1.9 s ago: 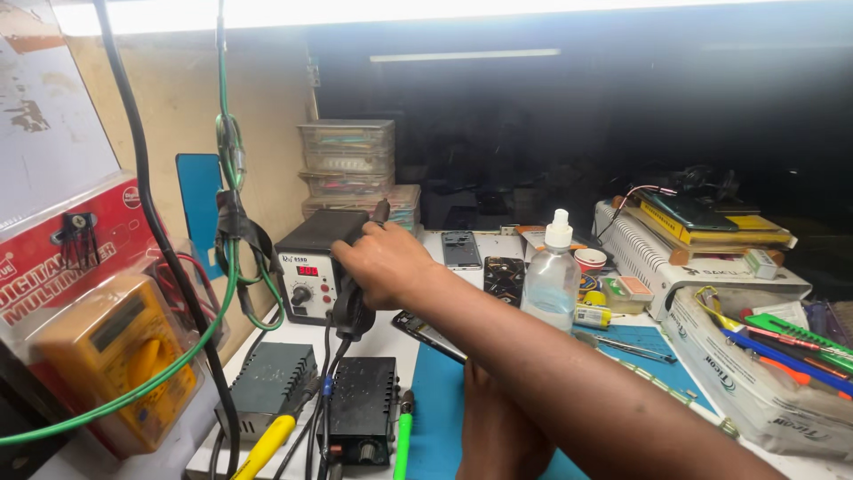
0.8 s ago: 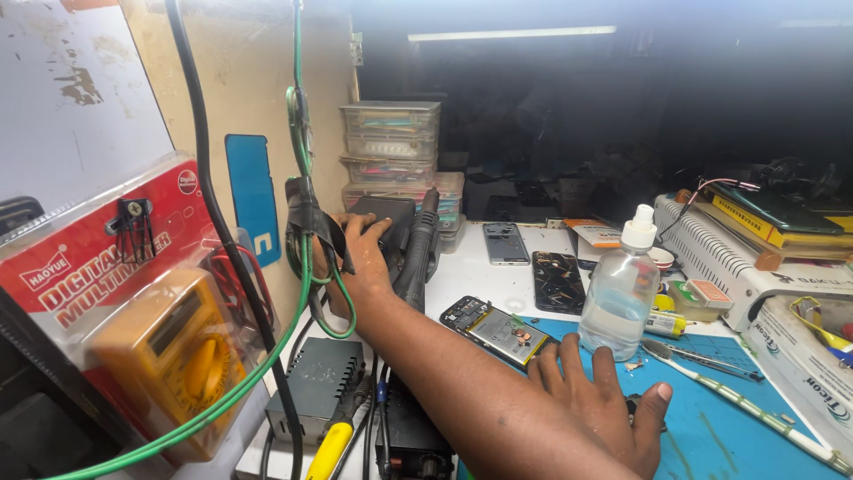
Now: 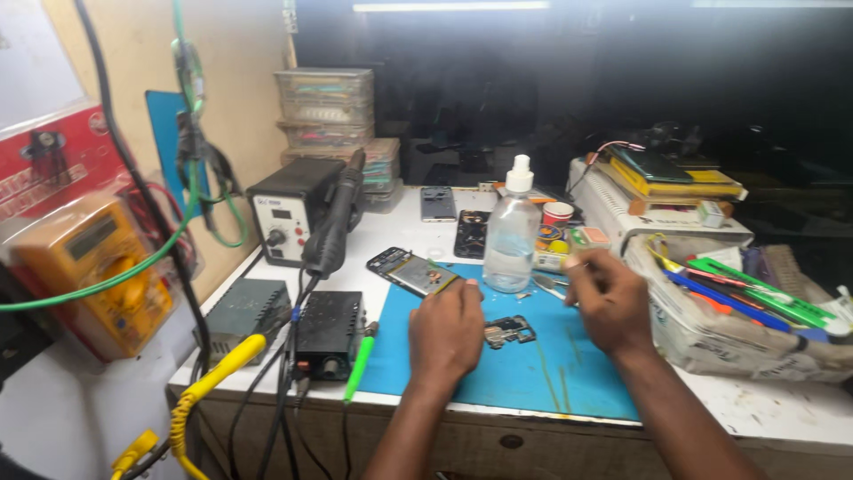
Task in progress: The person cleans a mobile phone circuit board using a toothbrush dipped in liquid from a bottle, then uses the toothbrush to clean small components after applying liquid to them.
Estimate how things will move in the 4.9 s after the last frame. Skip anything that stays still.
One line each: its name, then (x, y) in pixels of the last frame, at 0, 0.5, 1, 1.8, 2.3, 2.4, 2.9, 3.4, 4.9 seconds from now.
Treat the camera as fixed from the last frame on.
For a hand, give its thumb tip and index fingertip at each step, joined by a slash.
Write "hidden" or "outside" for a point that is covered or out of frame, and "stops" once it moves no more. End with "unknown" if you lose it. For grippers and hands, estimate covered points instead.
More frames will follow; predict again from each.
clear spray bottle with white nozzle: (513, 233) (513, 233) (513, 233) (513, 233) (513, 233) (513, 233) (513, 233) (513, 233) (488, 235)
small phone circuit board: (509, 331) (509, 331) (501, 338) (503, 335) (503, 338) (503, 339) (500, 335) (482, 345) (495, 331)
left hand: (473, 280)/(479, 300) (485, 295)/(487, 301) (498, 354)/(489, 323) (510, 349)/(488, 319) (507, 339)/(488, 312) (506, 337)/(488, 312) (499, 329)/(488, 313) (450, 301)/(455, 293) (506, 349)/(479, 319)
right hand: (570, 250)/(563, 263) (542, 275)/(530, 283) (549, 264)/(534, 270) (554, 259)/(540, 264) (543, 297)/(552, 291) (543, 302)/(550, 294) (550, 282)/(551, 274) (490, 332)/(473, 307) (475, 198)/(494, 163)

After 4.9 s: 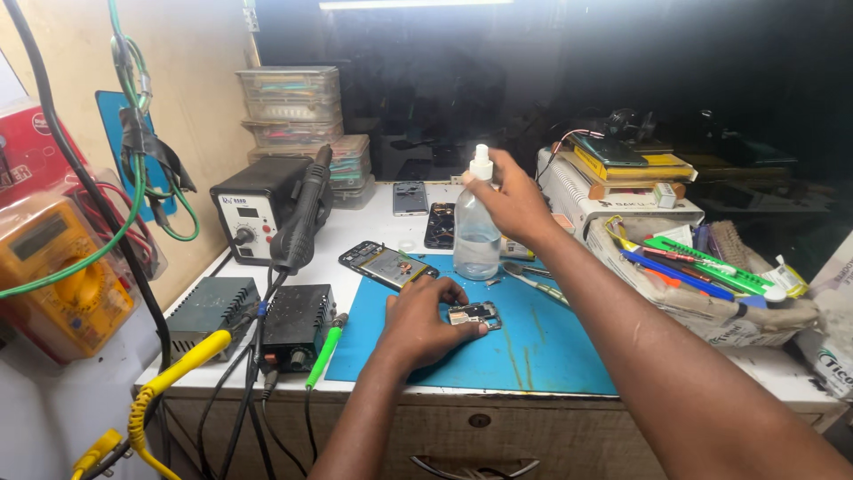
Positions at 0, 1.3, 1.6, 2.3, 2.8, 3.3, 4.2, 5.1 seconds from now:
clear spray bottle with white nozzle: (477, 224) (553, 326) (572, 329) (559, 329) (549, 285) (556, 281) (539, 321) (392, 201)
left hand: (486, 335)/(461, 305) (431, 265)/(435, 282) (437, 295)/(442, 282) (426, 284)/(436, 280) (456, 320)/(453, 299) (443, 302)/(447, 284) (425, 263)/(426, 270) (388, 258)/(409, 277)
right hand: (464, 185)/(485, 151) (474, 301)/(465, 274) (497, 306)/(488, 281) (481, 306)/(473, 283) (519, 221)/(520, 183) (523, 219)/(520, 186) (464, 297)/(456, 272) (375, 163)/(396, 138)

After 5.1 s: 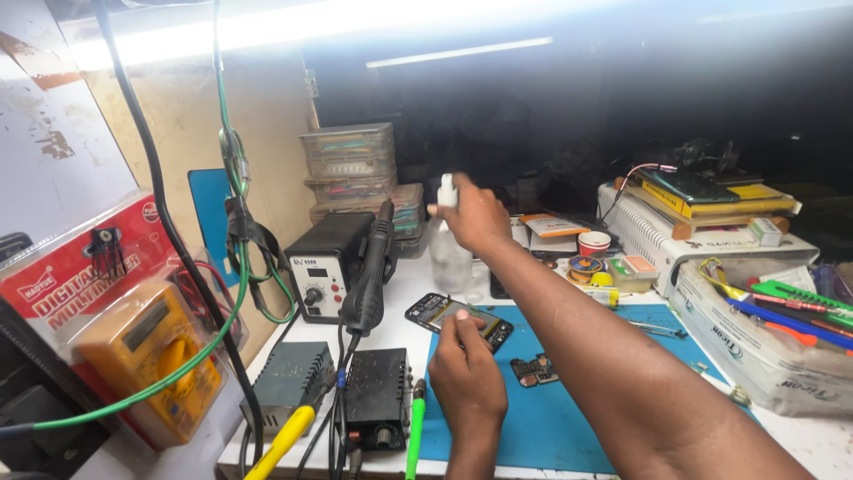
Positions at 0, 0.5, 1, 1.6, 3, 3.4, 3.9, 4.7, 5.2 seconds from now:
white and green toothbrush: hidden (666, 356) (608, 306) (595, 342) (591, 353) (590, 355) (599, 357) (593, 354) (570, 360)
left hand: (463, 313)/(484, 330) (508, 329)/(501, 341) (515, 343)/(511, 346) (531, 389)/(512, 357) (529, 392)/(512, 333) (528, 392)/(512, 334) (532, 393)/(511, 332) (533, 392)/(513, 333) (534, 392)/(508, 327)
right hand: (433, 209)/(452, 183) (573, 289)/(588, 283) (619, 309)/(614, 303) (591, 339)/(584, 335) (590, 349)/(588, 345) (597, 351)/(598, 348) (616, 361)/(604, 353) (591, 350)/(588, 349) (571, 355)/(568, 352)

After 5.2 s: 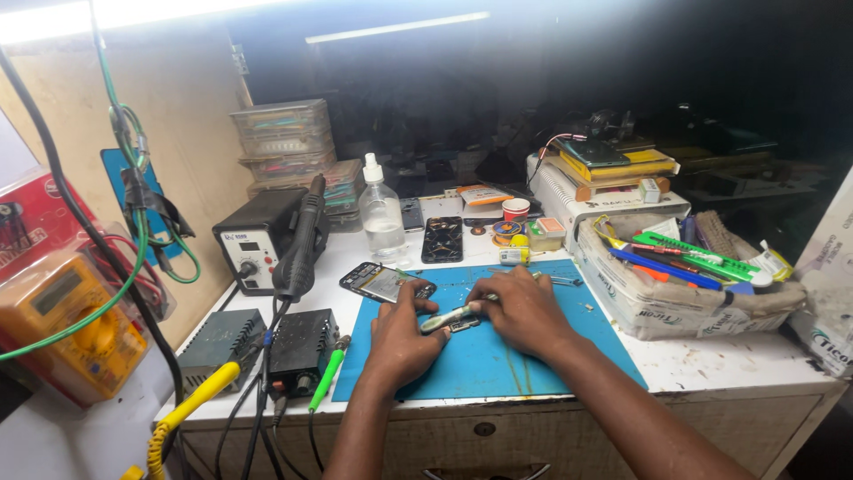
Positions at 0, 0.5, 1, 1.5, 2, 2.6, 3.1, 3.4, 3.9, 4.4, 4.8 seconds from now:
small phone circuit board: (457, 323) (468, 311) (468, 312) (467, 313) (466, 315) (469, 308) (473, 303) (473, 303) (469, 320) stops
white and green toothbrush: (477, 307) (492, 293) (500, 301) (509, 288) (516, 291) (507, 302) (507, 270) (499, 298) (495, 302) (505, 299) (516, 298)
left hand: (446, 336)/(426, 283) (444, 339)/(424, 284) (442, 341)/(426, 286) (438, 345)/(430, 289) (438, 344)/(430, 289) (443, 340)/(430, 286) (451, 342)/(433, 285) (445, 341)/(432, 287) (459, 337)/(444, 309) (459, 342)/(445, 316) (461, 341)/(442, 319)
right hand: (478, 303)/(478, 302) (481, 301)/(483, 301) (499, 297)/(499, 295) (499, 293)/(500, 290) (505, 294)/(506, 291) (514, 301)/(512, 299) (499, 274)/(505, 268) (471, 331)/(480, 292) (470, 308)/(480, 305) (475, 291)/(501, 292) (489, 277)/(518, 292)

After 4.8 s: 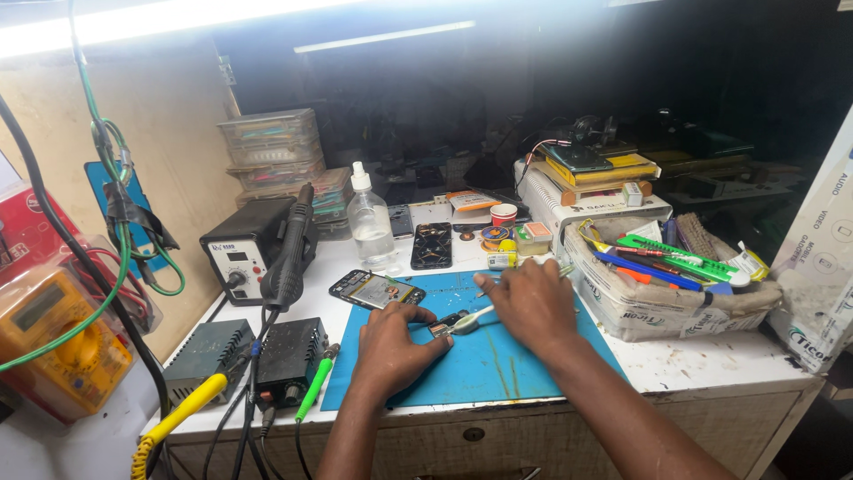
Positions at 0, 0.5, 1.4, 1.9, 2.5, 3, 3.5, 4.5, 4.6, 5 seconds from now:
white and green toothbrush: (504, 303) (506, 302) (504, 293) (489, 295) (474, 299) (498, 291) (499, 296) (498, 274) (494, 267) (468, 285)
right hand: (477, 282)/(506, 296) (478, 285)/(505, 298) (469, 286)/(494, 300) (461, 287)/(486, 294) (451, 285)/(477, 294) (469, 281)/(498, 297) (475, 285)/(498, 302) (495, 259)/(512, 278) (482, 263)/(503, 266) (467, 291)/(461, 281)

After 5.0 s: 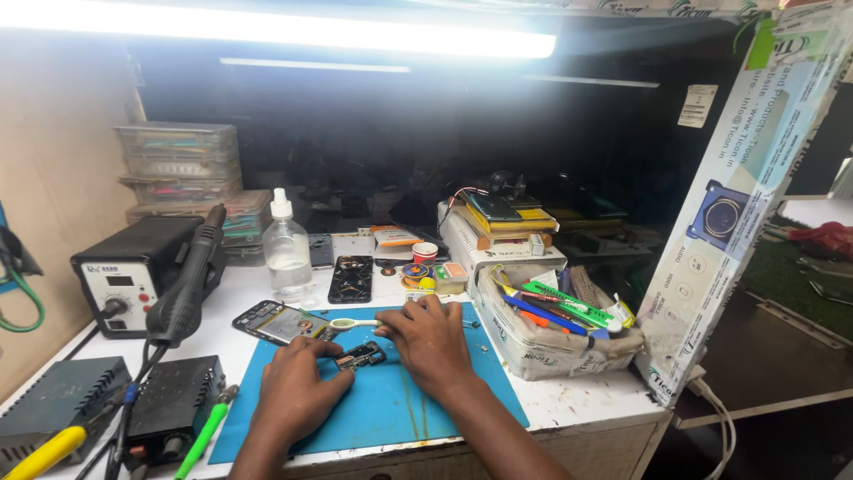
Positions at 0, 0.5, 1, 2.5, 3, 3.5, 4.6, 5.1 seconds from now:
small phone circuit board: (360, 356) (357, 359) (348, 354) (351, 353) (350, 358) (352, 355) (350, 344) (353, 332)
white and green toothbrush: (385, 323) (384, 333) (400, 324) (385, 338) (378, 343) (377, 344) (397, 345) (409, 319)
right hand: (383, 329)/(378, 318) (385, 335)/(383, 333) (398, 328)/(396, 323) (389, 346)/(373, 339) (384, 346)/(369, 336) (389, 346)/(373, 338) (396, 347)/(392, 339) (408, 325)/(411, 321)

